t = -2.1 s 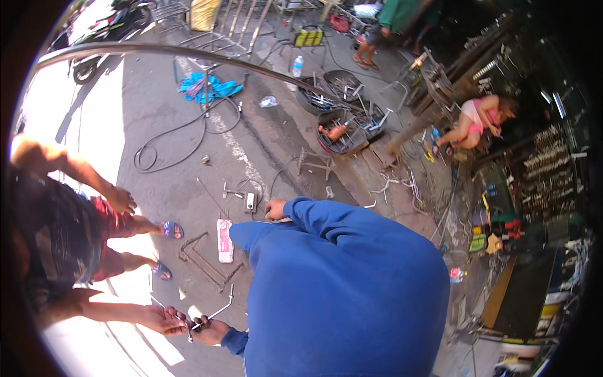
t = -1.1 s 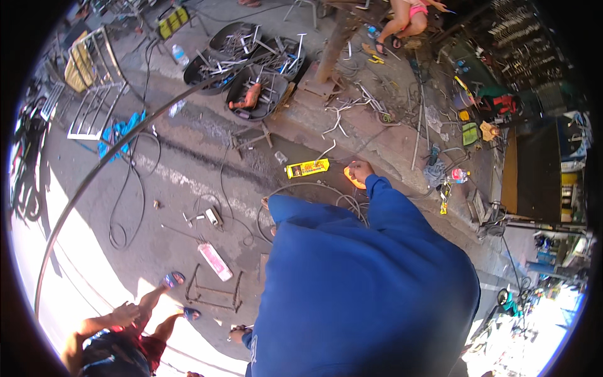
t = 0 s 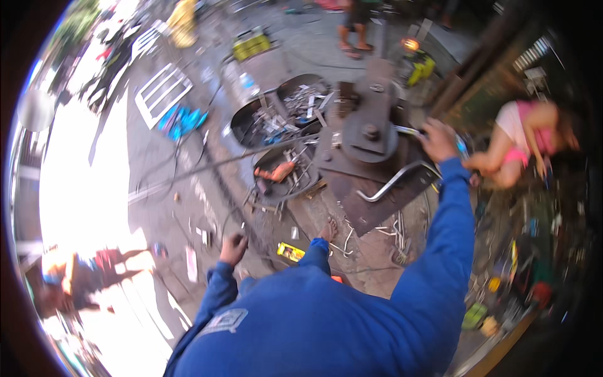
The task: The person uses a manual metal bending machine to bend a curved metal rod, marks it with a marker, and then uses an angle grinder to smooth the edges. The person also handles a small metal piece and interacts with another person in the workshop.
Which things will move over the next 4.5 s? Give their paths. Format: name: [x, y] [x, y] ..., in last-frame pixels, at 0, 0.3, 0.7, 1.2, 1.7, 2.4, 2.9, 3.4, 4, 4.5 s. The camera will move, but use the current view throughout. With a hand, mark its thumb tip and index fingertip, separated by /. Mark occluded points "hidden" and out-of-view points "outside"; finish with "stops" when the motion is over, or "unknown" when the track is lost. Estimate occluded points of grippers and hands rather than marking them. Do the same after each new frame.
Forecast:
bent chrome rod with ball end: hidden [220, 247] [191, 284] [158, 333] [135, 325] [131, 323] stops
white marker pen: [411, 131] [477, 160] [204, 260] [121, 280] [117, 311] [116, 310] [118, 305] [170, 228] [142, 267] [148, 266]
left hand: [244, 238]/[243, 241] [217, 230]/[223, 228] [181, 271]/[186, 267] [154, 331]/[157, 328] [135, 326]/[138, 325] [131, 324]/[134, 324] stops
right hand: [424, 137]/[424, 129] [450, 170]/[446, 148] [195, 272]/[196, 272] [121, 285]/[123, 284] [125, 321]/[124, 318] [124, 320]/[124, 318] [125, 315]/[125, 313] [176, 236]/[177, 232] [143, 274]/[143, 274] [150, 274]/[149, 273]

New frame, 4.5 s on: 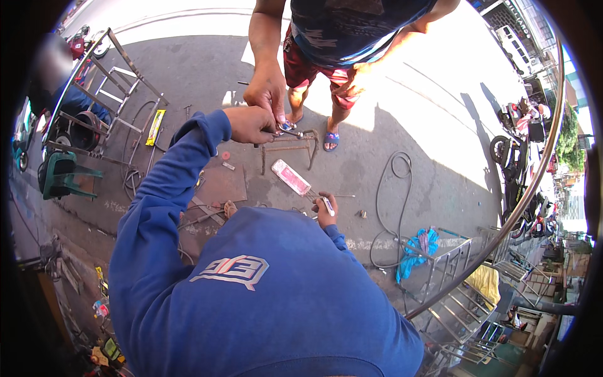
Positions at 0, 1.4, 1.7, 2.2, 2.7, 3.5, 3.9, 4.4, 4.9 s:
bent chrome rod with ball end: [269, 135] [248, 156] [232, 182] [233, 170] [238, 190] [248, 212] [226, 203] [219, 198] [219, 195]
second bent chrome rod with ball end: [282, 129] [279, 133] [282, 133] [269, 177] [245, 190] [251, 216] [229, 209] [222, 205] [221, 202]
white marker pen: [328, 205] [317, 152] [313, 142] [296, 140] [284, 150] [303, 184] [299, 192] [295, 192] [294, 195]
left hand: [271, 141]/[265, 140] [258, 167]/[249, 166] [233, 167]/[225, 169] [234, 168]/[242, 158] [246, 179]/[251, 182] [249, 216]/[252, 225] [226, 210]/[225, 218] [220, 206]/[216, 216] [217, 204]/[217, 211]
right hand: [318, 200]/[319, 193] [298, 136]/[308, 124] [301, 123]/[307, 115] [276, 135]/[279, 126] [266, 140]/[269, 132] [282, 178]/[286, 165] [272, 203]/[273, 189] [261, 200]/[267, 194] [259, 203]/[265, 194]

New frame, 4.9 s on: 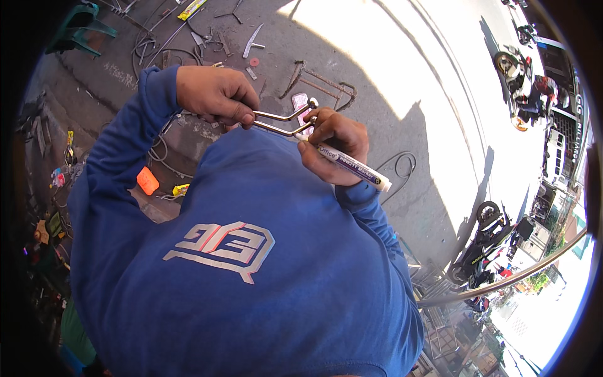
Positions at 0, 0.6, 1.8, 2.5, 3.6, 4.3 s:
bent chrome rod with ball end: [256, 113] [249, 110] [202, 135] [140, 144] [113, 142] [108, 146]
second bent chrome rod with ball end: [256, 123] [251, 120] [209, 138] [145, 145] [116, 139] [111, 142]
white marker pen: [348, 163] [342, 157] [248, 168] [152, 175] [154, 170] [306, 169]
left hand: [250, 123]/[243, 130] [247, 120]/[234, 127] [185, 118]/[200, 127] [132, 134]/[139, 141] [112, 142]/[120, 140] [104, 137]/[109, 131]
right hand: [302, 148]/[316, 143] [297, 142]/[312, 140] [226, 170]/[217, 160] [148, 180]/[135, 172] [152, 174]/[133, 173] [283, 174]/[283, 168]

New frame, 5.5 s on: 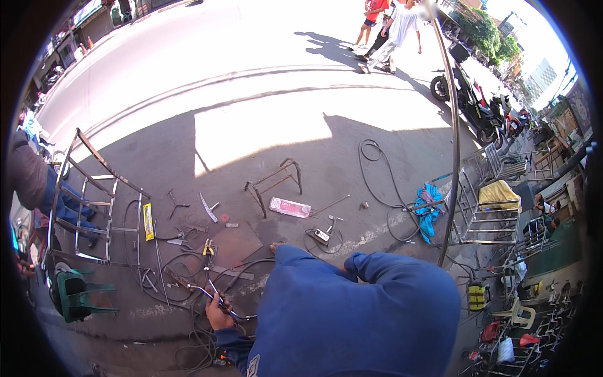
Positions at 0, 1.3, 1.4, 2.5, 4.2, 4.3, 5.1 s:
bent chrome rod with ball end: [215, 300] [355, 361] [359, 362] [386, 365] [287, 316] [285, 318] [214, 297]
second bent chrome rod with ball end: [220, 298] [354, 363] [358, 364] [386, 371] [276, 316] [273, 317] [203, 296]
left hand: [215, 294]/[216, 291] [346, 358]/[344, 358] [351, 359]/[348, 359] [382, 364]/[379, 362] [292, 311]/[295, 308] [288, 314]/[291, 311] [215, 297]/[219, 298]
right hand: [335, 276]/[333, 277] outside outside outside [241, 255]/[238, 254] [237, 255]/[234, 255] [208, 265]/[203, 265]

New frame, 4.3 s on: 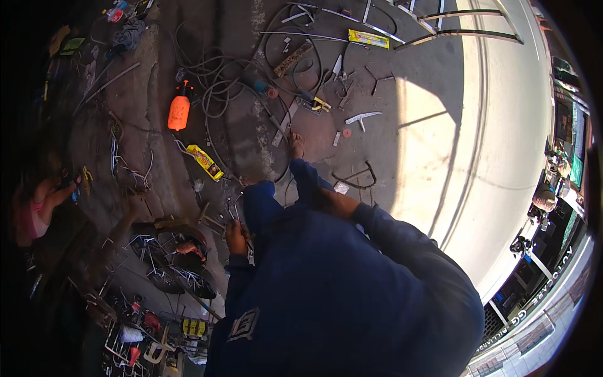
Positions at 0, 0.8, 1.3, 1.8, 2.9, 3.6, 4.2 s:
bent chrome rod with ball end: [233, 221] [264, 107] [253, 66] [238, 77] [256, 84] [256, 84] [258, 74]
second bent chrome rod with ball end: [237, 219] [271, 82] [259, 63] [241, 74] [281, 68] stops
teal and black angle grinder: [257, 84] [257, 84] [257, 84] [253, 83] [289, 99] [305, 92] [319, 94]
yellow and black welding electrode holder: [319, 103] [316, 95] [344, 123] stops
left hand: [236, 223]/[240, 226] [263, 108]/[261, 113] [256, 69]/[256, 70] [238, 71]/[241, 72] [277, 117]/[273, 106] [292, 116]/[290, 100] [270, 81]/[268, 74]
right hand: [319, 207]/[318, 195] [300, 95]/[301, 88] [321, 93]/[323, 86] [264, 95]/[259, 78] [289, 103]/[283, 97] [303, 95]/[302, 90] [319, 97]/[319, 94]

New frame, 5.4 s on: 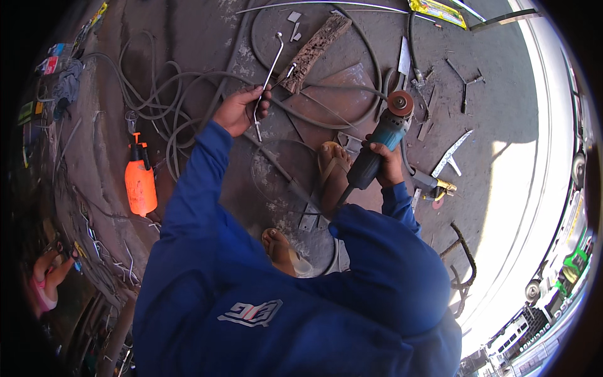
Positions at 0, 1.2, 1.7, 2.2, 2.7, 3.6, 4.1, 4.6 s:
bent chrome rod with ball end: [264, 90] [256, 80] [258, 77] [256, 75] [254, 77] [210, 66] [220, 60] [227, 57]
teal and black angle grinder: [382, 141] [374, 135] [370, 134] [370, 134] [370, 136] [366, 132] [370, 132] [371, 138]
left hand: [259, 89]/[268, 89] [253, 86]/[261, 84] [256, 96]/[263, 85] [255, 96]/[261, 85] [251, 94]/[261, 83] [214, 39]/[222, 61] [219, 33]/[223, 59] [228, 29]/[229, 59]
right hand: [374, 146]/[374, 134] [367, 143]/[363, 133] [363, 141]/[359, 131] [362, 143]/[359, 132] [362, 144]/[358, 134] [356, 136]/[356, 129] [361, 140]/[362, 129] [362, 145]/[362, 133]

